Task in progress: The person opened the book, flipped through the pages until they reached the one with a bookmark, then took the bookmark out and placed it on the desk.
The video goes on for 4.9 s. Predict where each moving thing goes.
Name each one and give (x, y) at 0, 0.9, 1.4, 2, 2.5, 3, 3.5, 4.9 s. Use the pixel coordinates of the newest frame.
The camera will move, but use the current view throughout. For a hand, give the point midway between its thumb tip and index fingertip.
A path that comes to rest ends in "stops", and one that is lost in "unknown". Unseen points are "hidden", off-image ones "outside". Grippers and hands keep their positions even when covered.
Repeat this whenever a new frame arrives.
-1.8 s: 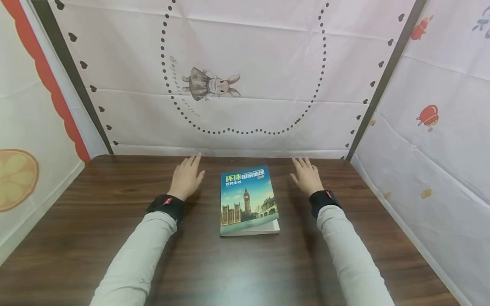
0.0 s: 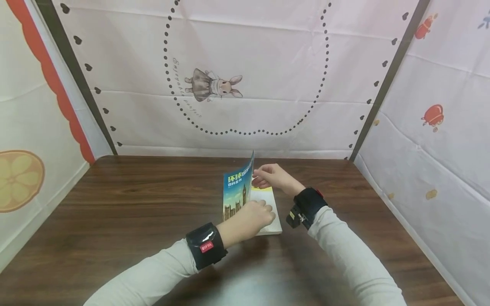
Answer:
paperback book with Big Ben cover: (248, 197) (232, 201) (228, 202) stops
left hand: (258, 220) (221, 219) (218, 220) (226, 225) (229, 229) (225, 223) (212, 211) (213, 226)
right hand: (245, 175) (254, 214) (253, 221) (259, 220) (251, 206) (241, 200) (247, 192) (252, 223)

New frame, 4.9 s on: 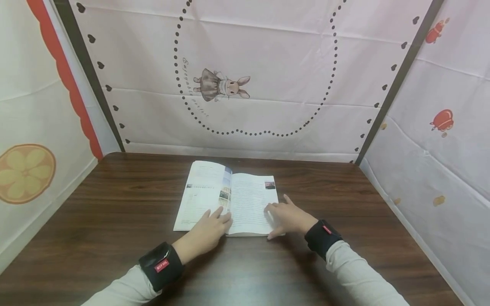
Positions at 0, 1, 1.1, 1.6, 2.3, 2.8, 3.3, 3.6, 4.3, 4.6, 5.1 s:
left hand: (218, 225) (232, 222) (234, 222) (233, 218) (209, 198) (188, 190) (224, 226) (228, 219) (227, 225) stops
right hand: (256, 223) (262, 217) (262, 215) (259, 204) (263, 215) (261, 230) (262, 229) (262, 228) (264, 224) (263, 216) (256, 203)

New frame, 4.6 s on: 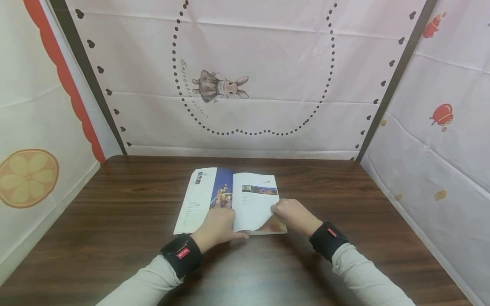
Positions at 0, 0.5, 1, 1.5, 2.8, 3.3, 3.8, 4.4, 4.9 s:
left hand: (230, 227) (231, 225) (226, 211) (206, 184) (219, 227) (226, 230) (226, 230) (224, 224) (213, 202)
right hand: (264, 215) (257, 202) (257, 192) (262, 215) (260, 226) (264, 220) (260, 205) (253, 199) (258, 199)

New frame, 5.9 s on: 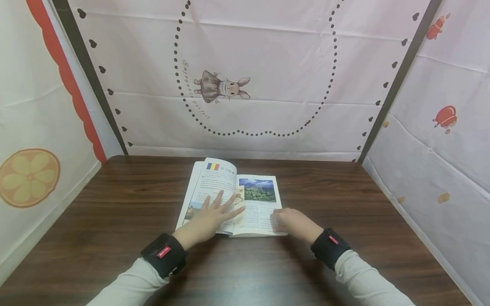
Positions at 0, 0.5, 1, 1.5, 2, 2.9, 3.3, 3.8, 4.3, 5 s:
cream paper bookmark: (240, 203) (240, 203) (238, 205) (239, 204) (280, 204) (302, 210) (303, 202) stops
left hand: (221, 213) (217, 213) (218, 213) (218, 213) (219, 212) (220, 212) (219, 212) (221, 216) (227, 227) (232, 227)
right hand: (263, 226) (258, 222) (238, 204) (235, 205) (273, 207) (297, 206) (272, 208) (260, 221) (261, 222) (259, 204)

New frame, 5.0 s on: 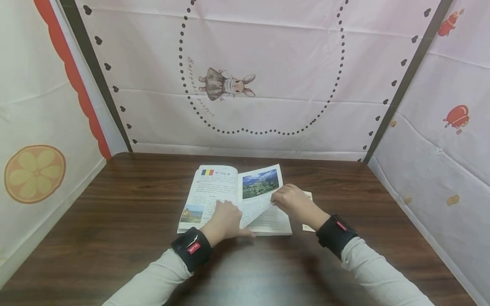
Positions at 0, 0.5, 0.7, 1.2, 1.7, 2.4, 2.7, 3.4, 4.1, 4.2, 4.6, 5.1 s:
left hand: (235, 226) (230, 217) (228, 216) (222, 205) (191, 195) (221, 217) (229, 224) (232, 219) (212, 195) (205, 192) (201, 192) (226, 212)
right hand: (263, 203) (264, 189) (265, 202) (265, 222) (264, 222) (269, 216) (266, 207) (262, 194) (264, 222) stops

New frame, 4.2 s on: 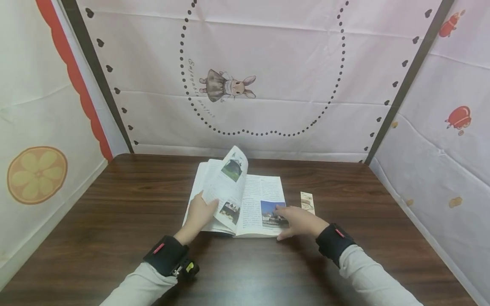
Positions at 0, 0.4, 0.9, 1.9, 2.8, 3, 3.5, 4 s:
left hand: (206, 193) (201, 193) (227, 213) (234, 220) (231, 218) (229, 217) (222, 202) (193, 197)
right hand: (264, 224) (264, 224) (264, 225) (267, 211) (259, 195) (263, 195) (264, 224) (263, 226)

